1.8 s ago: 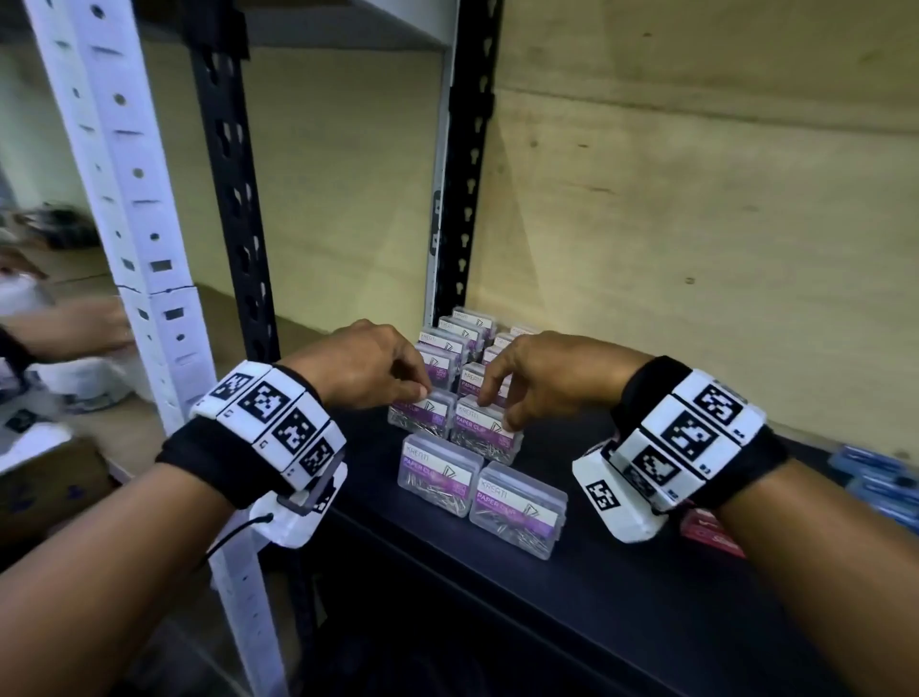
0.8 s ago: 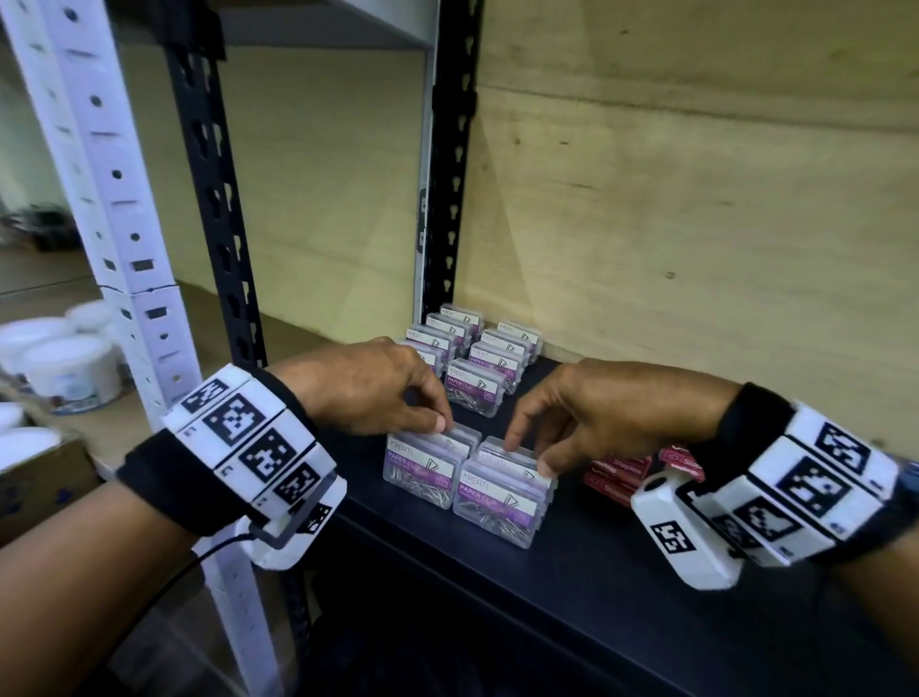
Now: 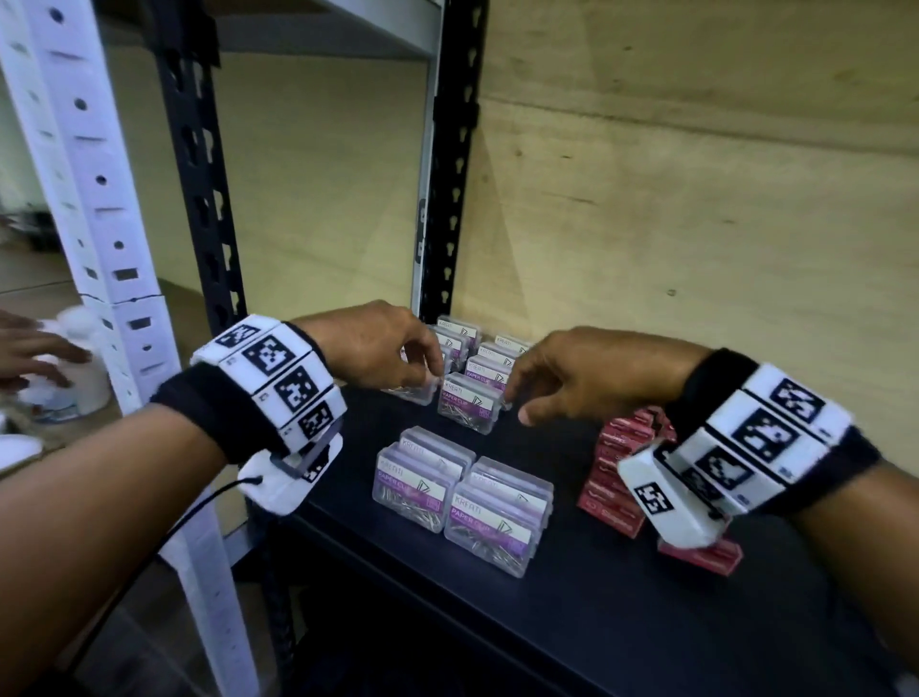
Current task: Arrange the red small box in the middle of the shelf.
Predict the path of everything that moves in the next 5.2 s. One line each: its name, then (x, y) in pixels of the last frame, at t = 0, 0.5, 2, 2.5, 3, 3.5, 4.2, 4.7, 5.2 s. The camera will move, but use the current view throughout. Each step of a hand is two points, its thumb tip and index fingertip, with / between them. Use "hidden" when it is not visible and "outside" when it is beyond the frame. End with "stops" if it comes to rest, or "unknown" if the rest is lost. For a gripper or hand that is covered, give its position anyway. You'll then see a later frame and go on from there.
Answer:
clear paper clip box with purple label: (414, 389) (410, 378) (446, 439) stops
clear paper clip box with purple label: (468, 404) (468, 403) (513, 463) (513, 462) (514, 462) (517, 473) stops
clear paper clip box with purple label: (444, 356) (444, 356) (444, 356) (444, 356) (444, 356) (444, 356) (436, 364) (454, 406) (464, 422)
clear paper clip box with purple label: (487, 377) (487, 377) (487, 377) (487, 377) (487, 377) (487, 377) (495, 390) (517, 431) (525, 445)
left hand: (437, 380)/(447, 379) (412, 356)/(428, 358) (451, 423)/(471, 427) (455, 426)/(473, 430) (460, 428)/(476, 431) (451, 345)/(453, 340) (441, 360)/(450, 358) (457, 401)/(470, 400) (463, 414)/(474, 415)
right hand: (513, 422)/(501, 405) (483, 400)/(477, 383) (537, 478)/(521, 456) (535, 479)/(520, 456) (541, 483)/(523, 459) (511, 373)/(507, 358) (507, 393)/(501, 377) (525, 436)/(515, 419) (532, 452)/(520, 435)

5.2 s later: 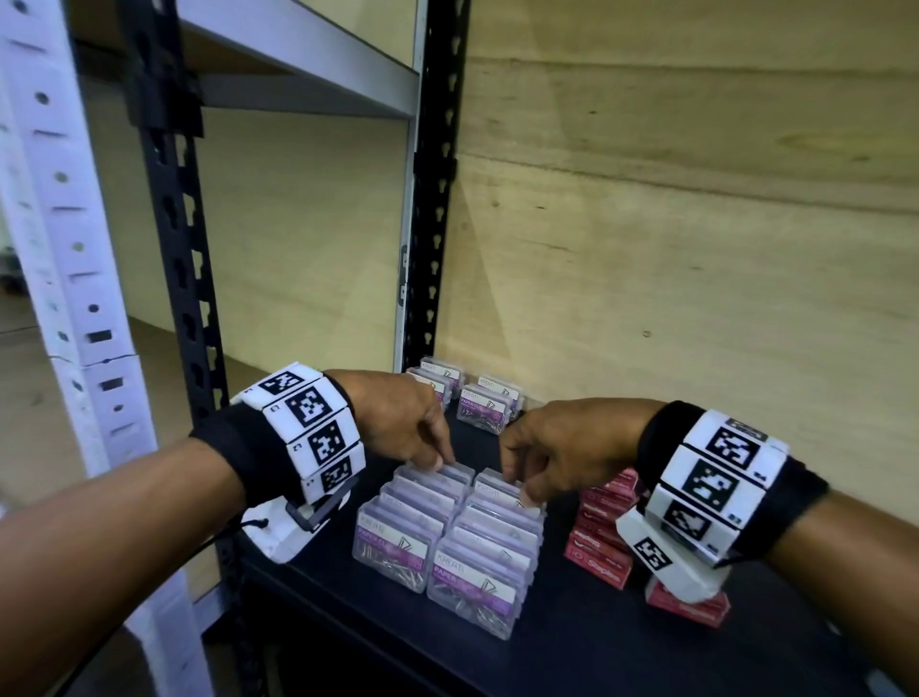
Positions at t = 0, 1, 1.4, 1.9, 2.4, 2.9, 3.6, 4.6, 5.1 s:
clear paper clip box with purple label: (431, 387) (431, 387) (431, 387) (430, 385) (449, 418) (457, 445) (462, 457) (453, 454) (453, 454)
clear paper clip box with purple label: (482, 410) (482, 410) (482, 410) (482, 408) (498, 441) (514, 467) (521, 481) stops
left hand: (446, 463)/(458, 462) (453, 458)/(457, 463) (435, 378)/(441, 369) (433, 376)/(440, 373) (458, 405)/(460, 406) (471, 433)/(471, 433) (474, 454)/(472, 455) (472, 423)/(464, 425) (444, 362)/(455, 350)
right hand: (516, 501)/(504, 483) (513, 498)/(506, 487) (506, 399)/(501, 387) (488, 408)/(482, 392) (503, 442)/(498, 423) (519, 471)/(510, 452) (531, 493)/(513, 472) (513, 463)/(506, 454) (508, 384)/(505, 366)

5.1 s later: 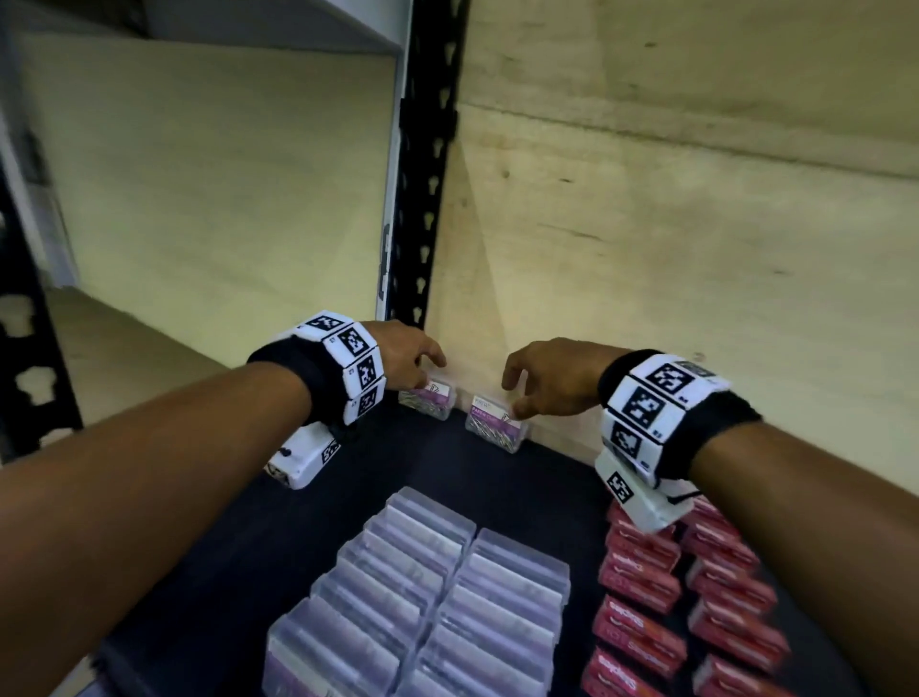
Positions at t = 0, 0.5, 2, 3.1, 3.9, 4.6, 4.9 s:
clear paper clip box with purple label: (428, 397) (435, 410) (463, 562) hidden (444, 579) stops
clear paper clip box with purple label: (495, 424) (499, 439) (548, 591) hidden (545, 614) stops
small red staples box: (620, 678) (620, 678) (620, 678) outside outside outside outside
small red staples box: (740, 683) (740, 683) (740, 683) outside outside outside outside
left hand: (429, 376)/(445, 360) (420, 390)/(450, 384) (448, 507)/(477, 489) outside/(642, 684) outside outside outside
right hand: (509, 412)/(507, 385) (520, 439)/(507, 414) (562, 572)/(524, 534) outside outside outside outside

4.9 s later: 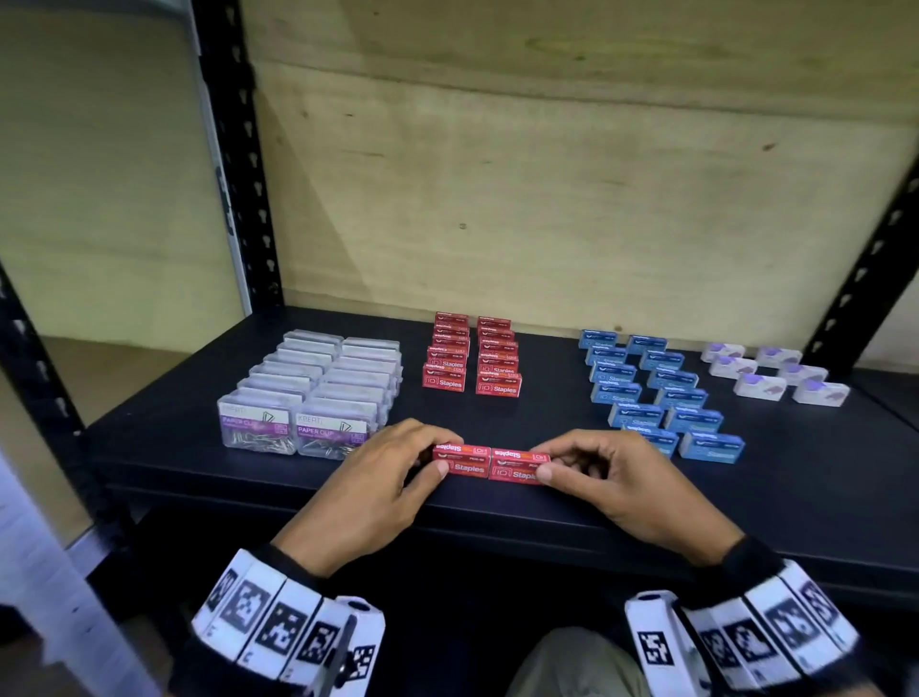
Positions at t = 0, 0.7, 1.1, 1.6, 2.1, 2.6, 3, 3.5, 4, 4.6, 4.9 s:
small red staples box: (444, 378) (444, 378) (444, 378) (442, 379) (449, 404) (437, 441) (439, 445) (467, 449) (466, 448) stops
small red staples box: (498, 384) (498, 384) (498, 384) (496, 383) (512, 408) (538, 447) (542, 455) (515, 452) (508, 451) (518, 455) (518, 455)
left hand: (452, 461)/(468, 439) (469, 441)/(471, 387) (469, 353)/(473, 343) (423, 373)/(433, 365) (436, 390)/(441, 384) (421, 440)/(427, 435) (418, 454)/(441, 435) (466, 472)/(476, 441) (472, 465)/(480, 431) (443, 342)/(442, 331) (429, 343)/(436, 340)
right hand: (541, 473)/(531, 462) (550, 456)/(534, 435) (515, 363)/(519, 351) (523, 375)/(517, 378) (529, 404)/(527, 404) (557, 453)/(561, 453) (561, 482)/(558, 455) (522, 489)/(523, 461) (508, 482)/(507, 452) (520, 356)/(525, 345) (522, 357)/(517, 355)

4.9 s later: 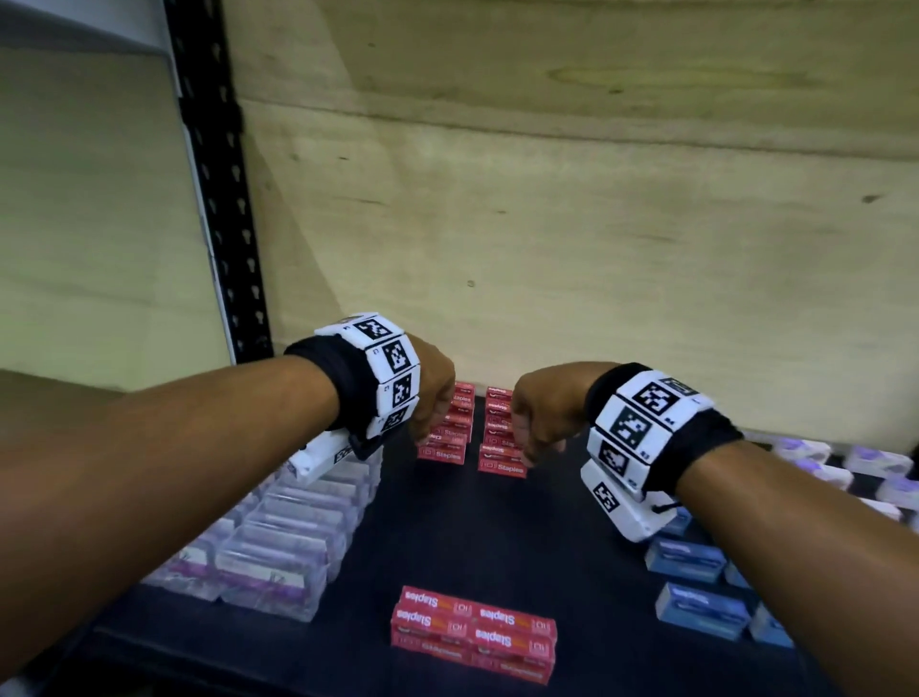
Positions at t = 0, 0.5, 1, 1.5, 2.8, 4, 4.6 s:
small red staples box: (441, 450) (445, 462) (434, 560) (419, 583) (442, 585) stops
small red staples box: (503, 461) (506, 472) (525, 587) (538, 614) (517, 603) stops
small red staples box: (451, 430) (451, 430) (451, 430) (451, 430) (451, 430) (445, 507) (427, 570)
small red staples box: (498, 435) (498, 435) (498, 435) (498, 435) (498, 435) (513, 514) (535, 594)
left hand: (419, 432)/(429, 424) (426, 454)/(437, 445) (409, 558)/(413, 539) (367, 576)/(429, 565) (441, 425)/(448, 415) (425, 497)/(432, 485) (385, 580)/(419, 563)
right hand: (533, 456)/(527, 451) (537, 471)/(530, 469) (558, 592)/(550, 583) (590, 642)/(555, 606) (524, 438)/(525, 422) (539, 519)/(539, 511) (569, 621)/(559, 602)

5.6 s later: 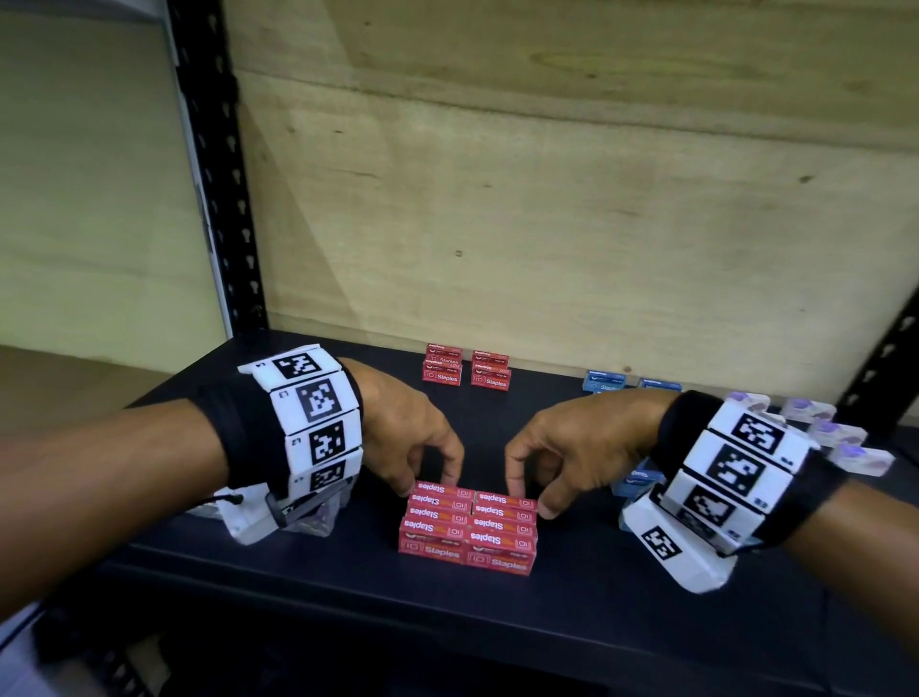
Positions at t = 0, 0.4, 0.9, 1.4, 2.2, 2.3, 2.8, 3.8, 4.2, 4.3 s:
small red staples box: (442, 372) (442, 372) (442, 372) (442, 372) (442, 411) (442, 430) (425, 477) (445, 480) stops
small red staples box: (490, 377) (490, 377) (490, 377) (490, 377) (507, 419) (514, 438) (527, 493) (505, 491) stops
left hand: (422, 491)/(458, 485) (416, 500)/(453, 488) (397, 469)/(443, 461) (434, 359)/(439, 349) (435, 401)/(444, 397) (434, 421)/(445, 416) (410, 479)/(428, 473) (417, 481)/(459, 480) (411, 471)/(461, 472) (411, 455)/(457, 456)
right hand: (539, 519)/(514, 505) (542, 526)/(513, 499) (547, 504)/(523, 481) (513, 371)/(513, 358) (532, 414)/(520, 413) (540, 432)/(526, 431) (551, 497)/(535, 489) (529, 502)/(499, 497) (536, 496)/(497, 484) (532, 480)/(502, 467)

